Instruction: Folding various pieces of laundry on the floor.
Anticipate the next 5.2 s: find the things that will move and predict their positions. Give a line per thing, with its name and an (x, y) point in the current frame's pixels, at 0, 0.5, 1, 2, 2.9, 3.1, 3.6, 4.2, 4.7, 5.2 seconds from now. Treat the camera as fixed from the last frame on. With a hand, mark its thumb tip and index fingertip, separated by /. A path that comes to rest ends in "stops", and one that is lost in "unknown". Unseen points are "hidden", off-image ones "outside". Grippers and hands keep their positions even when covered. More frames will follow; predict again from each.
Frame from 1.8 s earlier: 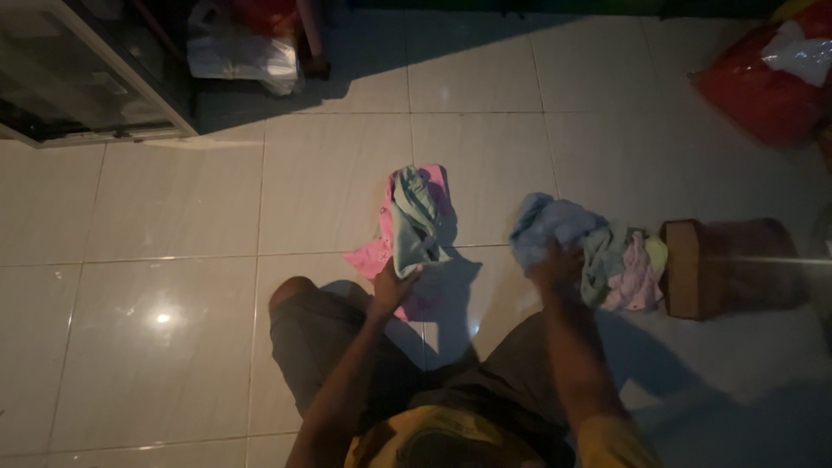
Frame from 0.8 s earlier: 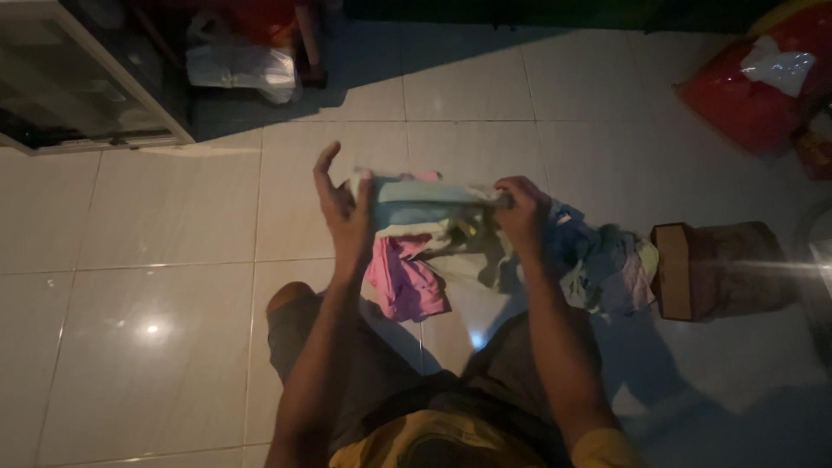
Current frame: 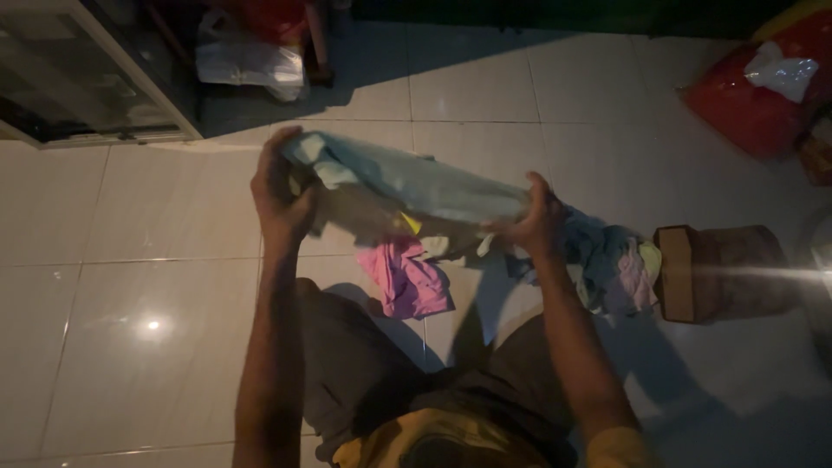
mint green cartoon T-shirt: (410, 192) (392, 209) (366, 279) (387, 264) (489, 262) (499, 253) (502, 244) (489, 217) (430, 231) (425, 206)
pink patterned garment: (406, 276) (406, 276) (421, 198) (473, 199) (601, 208) stops
left hand: (314, 180)/(300, 130) (295, 168)/(287, 163) (295, 268)/(280, 267) (326, 238)/(337, 248) (432, 233)/(426, 231) (441, 228)/(434, 218) (438, 229)/(427, 208) (506, 195)/(492, 147) (323, 181)/(314, 176) (311, 143)/(309, 143)
right hand: (483, 216)/(523, 182) (503, 212)/(503, 203) (428, 249)/(429, 238) (477, 225)/(499, 200) (538, 247)/(561, 241) (448, 271)/(470, 261) (435, 258)/(443, 242) (418, 250)/(425, 233) (529, 233)/(538, 222) (548, 153)/(552, 138)

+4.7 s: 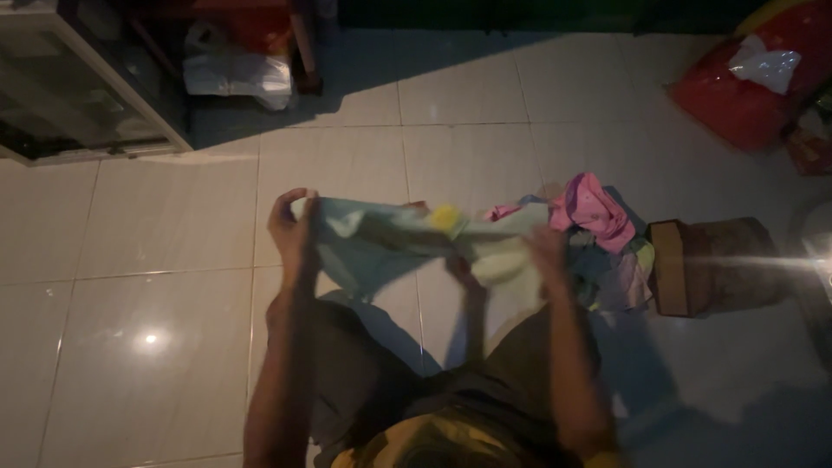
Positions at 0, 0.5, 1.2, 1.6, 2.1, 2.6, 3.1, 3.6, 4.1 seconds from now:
mint green cartoon T-shirt: (422, 241) (417, 216) (393, 187) (396, 238) (393, 241) (391, 238) stops
pink patterned garment: (591, 212) (591, 212) (591, 212) (591, 212) (561, 227) (573, 244) (560, 239) stops
left hand: (313, 195)/(305, 190) (301, 157)/(299, 157) (272, 244)/(270, 236) (311, 289)/(310, 287) (310, 291)/(312, 291) (421, 299)/(418, 287) (511, 336)/(520, 320) (479, 333)/(479, 291) (365, 299)/(357, 284)
right hand: (522, 239)/(530, 228) (537, 160)/(541, 146) (528, 255)/(522, 238) (472, 314)/(470, 302) (515, 266)/(523, 264) (612, 257)/(618, 256) (474, 298)/(474, 279) (475, 295)/(490, 277) (492, 290)/(511, 283)

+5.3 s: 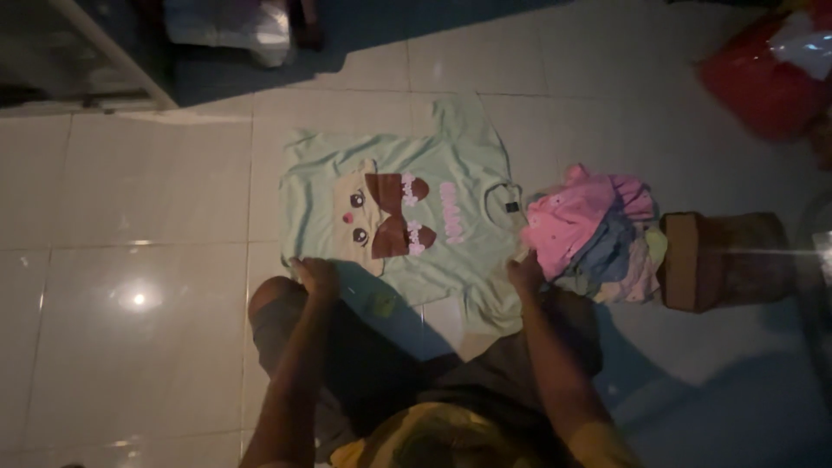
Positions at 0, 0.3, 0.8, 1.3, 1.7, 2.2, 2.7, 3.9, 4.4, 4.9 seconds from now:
left hand: (327, 270)/(317, 272) (318, 274)/(303, 262) (283, 254)/(279, 258) (291, 267)/(291, 257) (292, 271)/(273, 263) (297, 254)/(275, 258) (287, 251)/(281, 253) (264, 285)/(262, 268) (278, 246)/(276, 247) (280, 208)/(273, 220)
right hand: (509, 257)/(535, 237) (516, 271)/(538, 265) (526, 273)/(526, 256) (518, 281)/(522, 269) (503, 292)/(504, 280) (517, 271)/(518, 263) (519, 277)/(511, 276) (522, 315)/(514, 308) (514, 267)/(508, 255) (522, 233)/(520, 244)

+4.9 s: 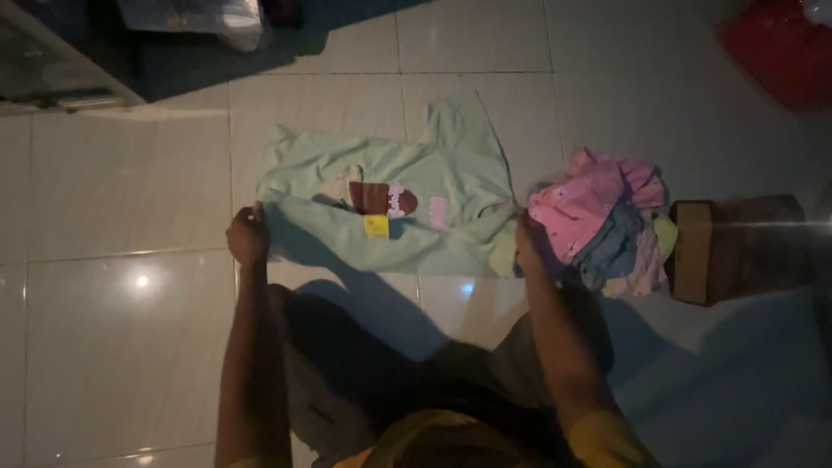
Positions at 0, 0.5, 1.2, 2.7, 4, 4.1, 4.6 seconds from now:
left hand: (263, 201)/(257, 213) (279, 254)/(265, 261) (275, 249)/(261, 229) (388, 259)/(359, 225) (361, 257)/(314, 225) (359, 257)/(311, 226) (335, 242)/(298, 231)
right hand: (519, 215)/(517, 226) (496, 237)/(505, 236) (485, 228)/(481, 220) (447, 257)/(458, 229) (435, 260)/(448, 227) (440, 259)/(452, 227) (456, 250)/(472, 224)

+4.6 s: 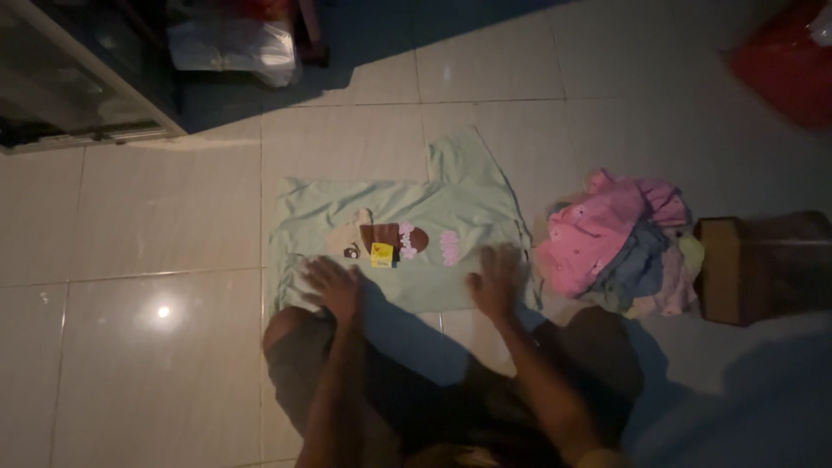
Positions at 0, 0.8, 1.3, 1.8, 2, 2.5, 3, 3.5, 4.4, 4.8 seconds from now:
mint green cartoon T-shirt: (400, 244) (400, 244) (400, 244) (400, 251) (397, 252) (397, 255) (406, 247) (406, 258) (399, 260) (400, 264)
left hand: (353, 266)/(317, 256) (324, 246)/(286, 245) (347, 240)/(324, 222) (343, 197)/(339, 174) (336, 198)/(335, 182) (330, 204)/(326, 196) (322, 209)/(318, 197) (304, 229)/(301, 228) (295, 264)/(299, 256) (294, 267)/(302, 259)
right hand: (473, 274)/(488, 249) (495, 257)/(511, 232) (478, 241)/(488, 216) (460, 186)/(458, 167) (459, 184)/(451, 155) (459, 186)/(461, 162) (477, 181)/(473, 167) (498, 219)/(487, 203) (492, 269)/(491, 260) (508, 282)/(499, 272)

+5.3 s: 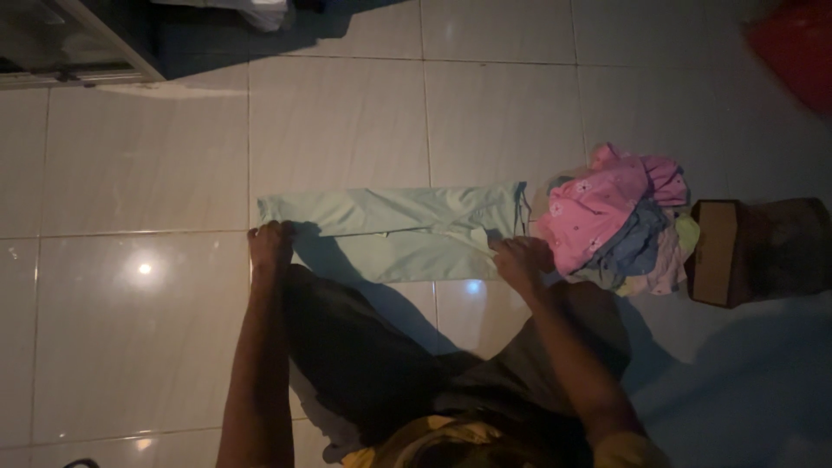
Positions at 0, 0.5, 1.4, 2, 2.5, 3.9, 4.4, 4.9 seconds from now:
left hand: (285, 235)/(291, 229) (297, 249)/(290, 228) (328, 218)/(321, 214) (363, 223)/(334, 200) (400, 235)/(393, 208) (284, 224)/(261, 234) (281, 214)/(274, 231) (288, 220)/(262, 236)
right hand: (497, 252)/(490, 246) (468, 272)/(478, 250) (448, 243)/(458, 216) (462, 240)/(492, 206) (412, 233)/(417, 205) (481, 222)/(493, 198) stops

